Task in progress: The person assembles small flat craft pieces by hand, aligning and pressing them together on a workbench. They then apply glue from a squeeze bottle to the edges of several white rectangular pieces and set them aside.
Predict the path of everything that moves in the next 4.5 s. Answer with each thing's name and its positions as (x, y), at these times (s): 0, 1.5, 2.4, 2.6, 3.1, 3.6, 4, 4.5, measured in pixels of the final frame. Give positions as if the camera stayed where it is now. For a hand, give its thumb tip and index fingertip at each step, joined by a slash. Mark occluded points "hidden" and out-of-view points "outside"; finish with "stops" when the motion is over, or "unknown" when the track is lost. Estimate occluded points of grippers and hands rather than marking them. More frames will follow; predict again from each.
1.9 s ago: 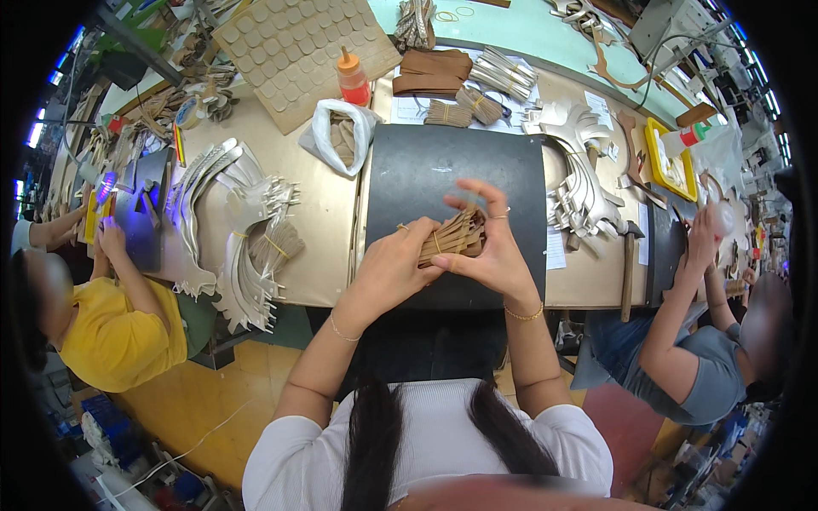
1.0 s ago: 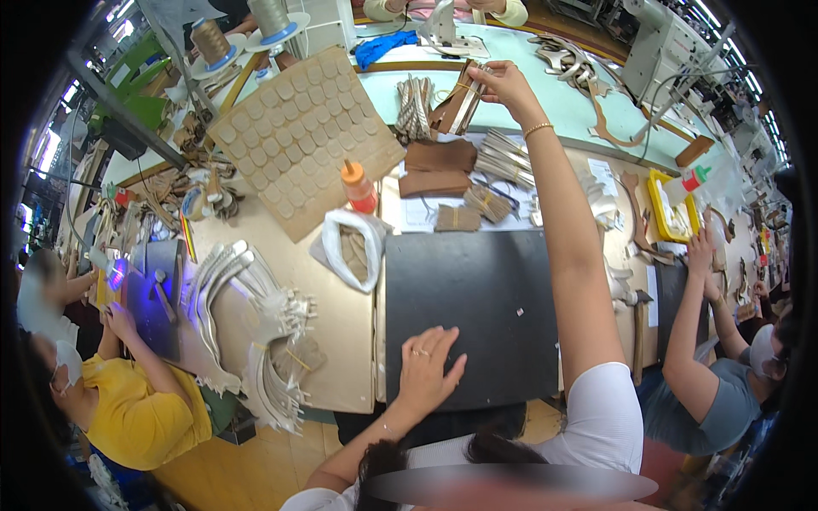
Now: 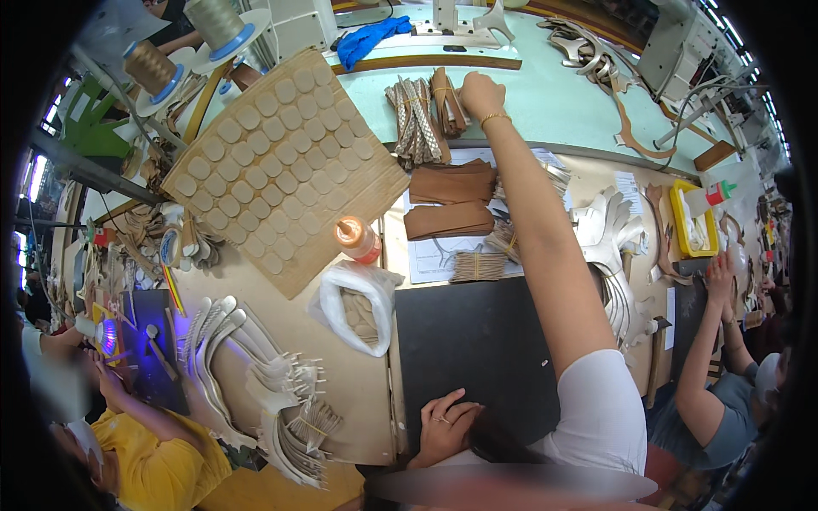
few loose yellow rubber bands: (468, 105) (584, 147) (545, 192) (587, 172) (577, 173) stops
left hand: (475, 420)/(479, 408) (474, 411)/(479, 404) stops
right hand: (467, 89)/(465, 90) (583, 148)/(581, 142) (552, 190)/(541, 181) (590, 160)/(584, 156) (578, 155)/(588, 148) (589, 158)/(586, 139) (587, 156)/(590, 113) (589, 142)/(588, 123)

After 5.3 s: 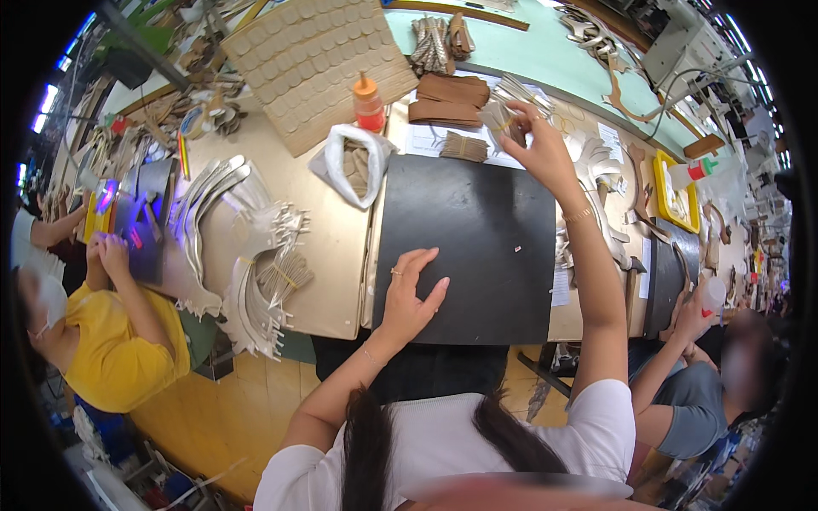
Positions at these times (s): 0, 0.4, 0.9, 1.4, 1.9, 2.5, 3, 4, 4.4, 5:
stack of white rectangular pieces: (501, 124) (421, 281) (416, 332) (430, 349) (424, 289) (426, 241) (423, 239) (443, 338) (444, 334) (444, 277)
yellow rubber band: (502, 124) (424, 283) (442, 329) (572, 267) (580, 130) hidden hidden hidden hidden hidden
left hand: (442, 282)/(433, 249) (419, 282)/(429, 264) (414, 344)/(428, 317) (435, 358)/(436, 328) (425, 295)/(415, 261) (419, 239)/(420, 231) (424, 242)/(409, 218) (448, 354)/(418, 289) (449, 352)/(421, 288) (443, 289)/(431, 253)
right hand: (499, 141)/(502, 111) (442, 300)/(439, 275) (477, 326)/(473, 331) (596, 246)/(583, 247) (578, 124)/(581, 127) (542, 112)/(559, 121) (439, 155)/(443, 149) (463, 374)/(473, 318) (453, 366)/(464, 328) (475, 332)/(512, 291)

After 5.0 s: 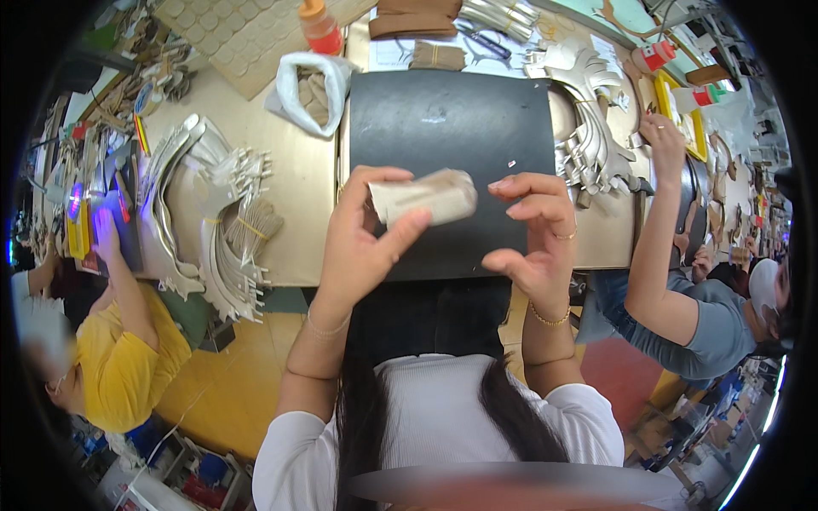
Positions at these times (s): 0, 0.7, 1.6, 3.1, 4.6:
stack of white rectangular pieces: (424, 201) (398, 141) (405, 161) (433, 196) (433, 196)
red-banded glue squeeze bottle with yellow nozzle: (653, 57) (653, 57) (653, 56) (561, 190) (571, 190)
left hand: (424, 215)/(405, 174) (397, 155)/(384, 124) (398, 177)/(405, 145) (428, 225)/(406, 162) (409, 194)/(407, 174)
right hand: (468, 265)/(509, 211) (525, 90)/(527, 82) (668, 63)/(659, 60) (602, 209)/(548, 141) (601, 198)/(565, 181)

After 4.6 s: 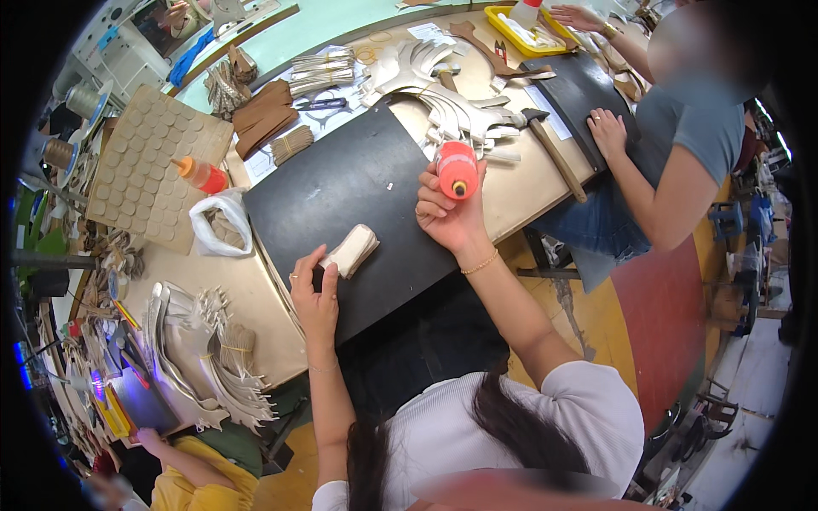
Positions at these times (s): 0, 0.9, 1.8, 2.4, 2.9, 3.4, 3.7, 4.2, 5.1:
red-banded glue squeeze bottle with yellow nozzle: (458, 170) (424, 166) (405, 186) (414, 180) (415, 175) (422, 174) (430, 166) (405, 147) (335, 179)
left hand: (330, 262)/(322, 247) (339, 267)/(326, 251) (342, 261)/(330, 247) (334, 262)/(322, 247) (335, 265)/(319, 249) (336, 268)/(321, 249) (339, 268)/(321, 249) (364, 283)/(339, 258) (409, 287)/(391, 249)
right hand: (490, 156)/(439, 168) (454, 153)/(404, 175) (432, 148)/(393, 171) (430, 149)/(388, 167) (424, 152)/(383, 168) (425, 151)/(385, 174) (422, 151)/(386, 156) (436, 157)/(418, 116) (365, 189)/(371, 151)

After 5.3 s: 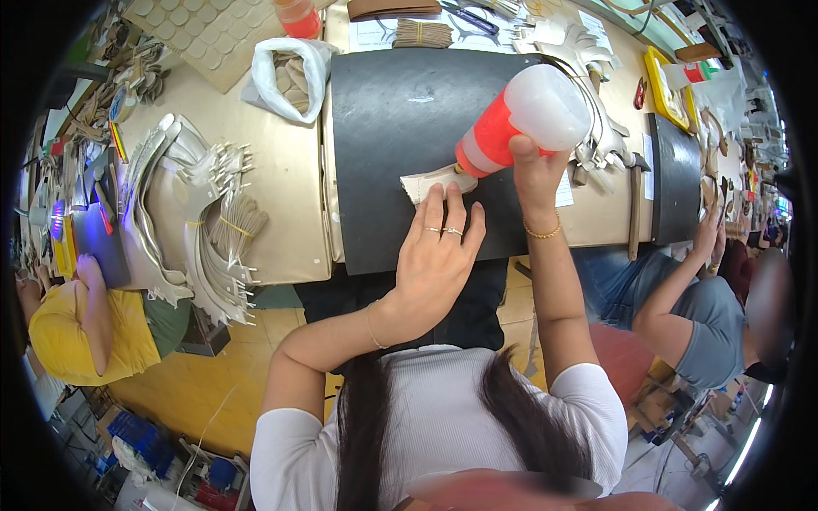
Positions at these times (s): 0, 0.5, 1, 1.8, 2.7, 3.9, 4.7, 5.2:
red-banded glue squeeze bottle with yellow nozzle: (524, 123) (496, 116) (524, 119) (553, 132) (532, 115) (546, 155) (519, 195) (560, 198)
left hand: (463, 245)/(475, 206) (465, 243)/(478, 206) (465, 245)/(478, 207) (468, 243)/(477, 209) (467, 245)/(476, 210) (468, 241)/(476, 204) (423, 185)/(425, 161) (425, 183)/(430, 164)
right hand: (498, 138)/(512, 103) (459, 145)/(478, 106) (494, 139)/(513, 101) (567, 147)/(567, 109) (527, 128)/(528, 89) (535, 172)/(552, 130) (499, 229)/(524, 158) (558, 232)/(575, 161)

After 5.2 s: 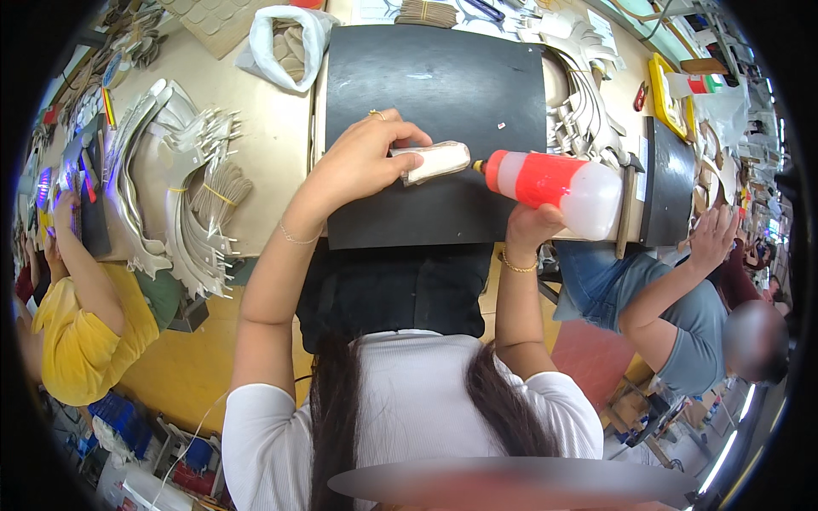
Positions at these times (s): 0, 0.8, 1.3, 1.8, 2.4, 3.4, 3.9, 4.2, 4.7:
red-banded glue squeeze bottle with yellow nozzle: (553, 187) (489, 207) (550, 166) (575, 180) (571, 181) (575, 184) (583, 176) (585, 176) (543, 130)
single white rectangular piece: hidden hidden hidden hidden (436, 161) (439, 161) (409, 130) (378, 52) (382, 55)
left hand: (416, 160)/(423, 142) (417, 159)/(423, 143) (416, 162)/(426, 145) (416, 167)/(426, 149) (412, 177)/(407, 151) (411, 173)/(432, 110) (387, 138)/(371, 63) (365, 55)/outside (441, 223)/(446, 191)
right hand: (550, 218)/(571, 152) (459, 242)/(501, 160) (556, 197)/(568, 144) (604, 204)/(585, 151) (600, 206)/(580, 156) (608, 204)/(584, 157) (623, 196)/(595, 151) (626, 195)/(596, 150) (546, 151)/(559, 114)

